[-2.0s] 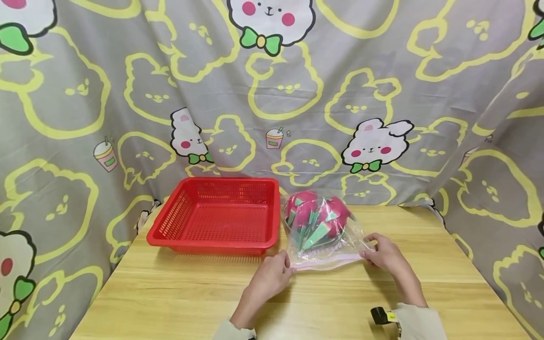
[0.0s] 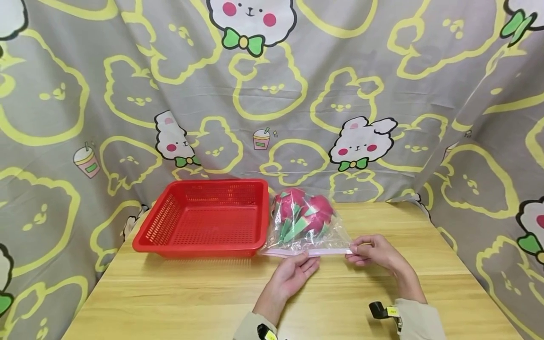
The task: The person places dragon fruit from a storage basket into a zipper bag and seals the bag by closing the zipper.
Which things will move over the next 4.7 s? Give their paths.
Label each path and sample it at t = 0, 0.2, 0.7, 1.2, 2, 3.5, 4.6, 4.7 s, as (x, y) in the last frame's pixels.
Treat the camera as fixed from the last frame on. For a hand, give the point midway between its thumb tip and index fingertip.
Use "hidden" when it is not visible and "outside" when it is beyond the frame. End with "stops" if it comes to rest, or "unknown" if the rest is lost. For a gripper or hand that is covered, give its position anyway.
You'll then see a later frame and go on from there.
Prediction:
left hand: (310, 252) (320, 252) (332, 253) (344, 252) (348, 255) (344, 254) (336, 256) (336, 256)

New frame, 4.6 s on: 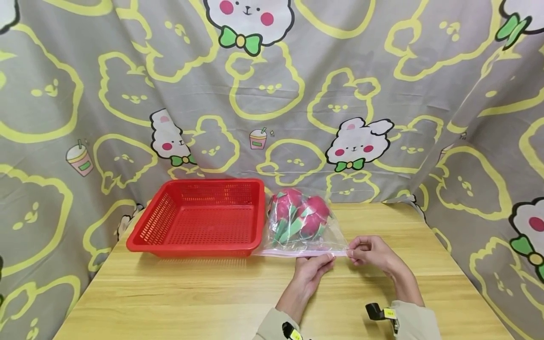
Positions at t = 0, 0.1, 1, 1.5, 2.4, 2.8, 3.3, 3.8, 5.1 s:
left hand: (332, 257) (332, 256) (328, 257) (325, 258) (312, 257) (307, 258) (303, 258) (299, 258) (288, 259)

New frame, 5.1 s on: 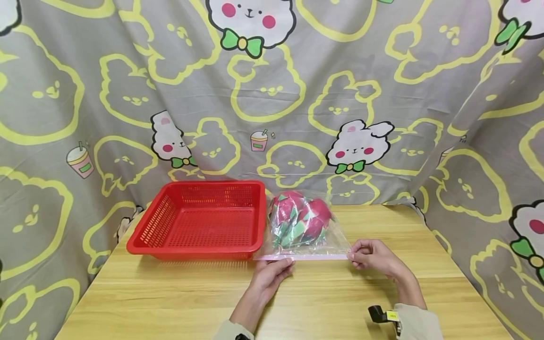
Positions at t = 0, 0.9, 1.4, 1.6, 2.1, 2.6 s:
left hand: (290, 261) (278, 260) (274, 262) (272, 262) (264, 265) (260, 266)

